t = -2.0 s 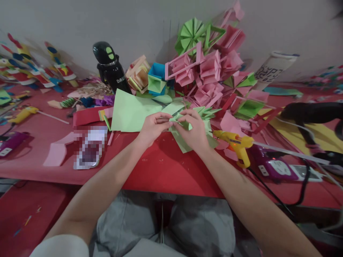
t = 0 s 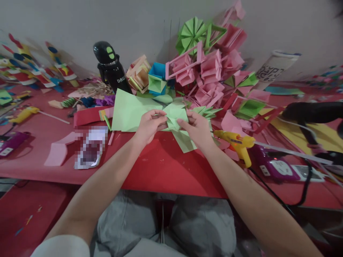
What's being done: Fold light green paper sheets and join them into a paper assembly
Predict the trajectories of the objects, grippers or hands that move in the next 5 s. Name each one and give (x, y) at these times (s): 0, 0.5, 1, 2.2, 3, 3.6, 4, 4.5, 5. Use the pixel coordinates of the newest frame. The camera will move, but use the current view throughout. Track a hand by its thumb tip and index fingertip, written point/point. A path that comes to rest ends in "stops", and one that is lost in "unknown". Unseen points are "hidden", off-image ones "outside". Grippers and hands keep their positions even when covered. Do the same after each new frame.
left hand: (168, 118)/(165, 115) (167, 118)/(165, 115) (172, 120)/(167, 113) (173, 120)/(172, 122) (172, 116)/(169, 120) (170, 117)/(166, 119) (169, 118)/(167, 120) (172, 119)/(168, 124) (168, 119)/(164, 123)
right hand: (176, 119)/(179, 116) (174, 123)/(178, 119) (175, 120)/(179, 118) (176, 120)/(178, 118) (174, 129)/(182, 134) (176, 124)/(181, 118) (181, 121)/(181, 116) (180, 119)/(179, 118) (185, 113)/(180, 114)

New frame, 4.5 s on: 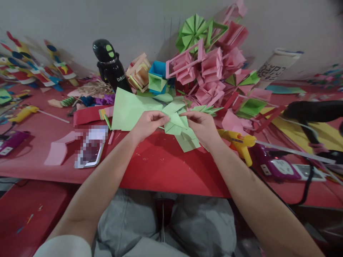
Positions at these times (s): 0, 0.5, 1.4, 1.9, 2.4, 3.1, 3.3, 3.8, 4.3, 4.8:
small folded light green paper: (176, 123) (173, 121) (174, 122) (173, 120) (175, 120) (175, 121) (173, 120) (172, 118) (168, 122) (170, 125)
left hand: (172, 118)/(168, 123) (169, 118)/(165, 122) (176, 122)/(172, 126) (171, 119)/(168, 120) (173, 121)/(170, 120) (173, 121)/(167, 122) (170, 119)/(166, 114) (169, 115)/(162, 109) (164, 115)/(163, 114) (174, 122)/(169, 118)
right hand: (181, 118)/(179, 117) (186, 112)/(180, 113) (178, 120)/(176, 116) (179, 118)/(177, 119) (180, 117)/(180, 121) (183, 115)/(184, 117) (183, 115)/(183, 119) (182, 115)/(183, 120) (173, 125)/(177, 131) (169, 127)/(180, 135)

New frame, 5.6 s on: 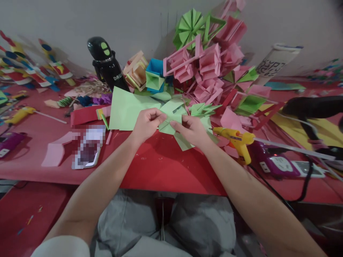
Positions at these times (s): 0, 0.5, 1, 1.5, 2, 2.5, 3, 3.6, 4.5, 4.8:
small folded light green paper: (169, 124) (170, 123) (172, 119) stops
left hand: (169, 116)/(163, 122) (169, 114)/(165, 120) (173, 125)/(170, 118) (172, 123)/(168, 115) (171, 120)/(163, 121) (173, 122)/(167, 124) (172, 121)/(170, 118) (167, 119)/(171, 117) (172, 120)/(166, 113) (172, 121)/(167, 114)
right hand: (170, 121)/(184, 130) (166, 124)/(184, 129) (172, 120)/(171, 113) (176, 119)/(169, 117) (175, 119)/(178, 115) (174, 119)/(180, 124) (174, 121)/(171, 117) (176, 116)/(172, 118) (173, 120)/(180, 111) (173, 116)/(181, 125)

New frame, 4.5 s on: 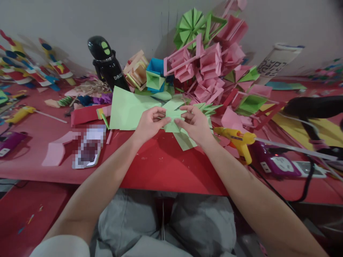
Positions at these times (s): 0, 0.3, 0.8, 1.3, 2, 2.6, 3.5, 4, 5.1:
left hand: (172, 120)/(167, 112) (173, 120)/(168, 114) (172, 121)/(169, 115) (171, 117)/(165, 112) (171, 120)/(172, 112) (171, 119)/(171, 110) (171, 122)/(170, 126) (172, 121)/(170, 125) (175, 125)/(175, 120)
right hand: (174, 120)/(180, 111) (174, 116)/(182, 125) (172, 118)/(185, 127) (173, 117)/(183, 122) (175, 121)/(171, 114) (174, 119)/(173, 112) (172, 122)/(173, 124) (173, 120)/(175, 122) (173, 119)/(178, 130)

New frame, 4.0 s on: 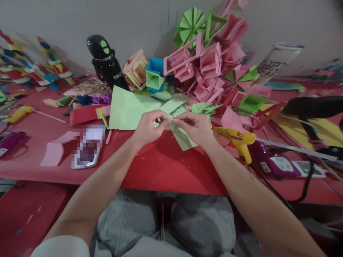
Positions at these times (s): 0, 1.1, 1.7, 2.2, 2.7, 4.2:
left hand: (171, 121)/(169, 125) (175, 125)/(175, 120) (171, 125)/(165, 132) (172, 123)/(169, 129) (176, 122)/(169, 123) (173, 118)/(173, 118)
right hand: (173, 121)/(174, 122) (172, 119)/(178, 130) (175, 127)/(183, 133) (176, 122)/(184, 127) (180, 121)/(179, 121) (178, 118)/(175, 117)

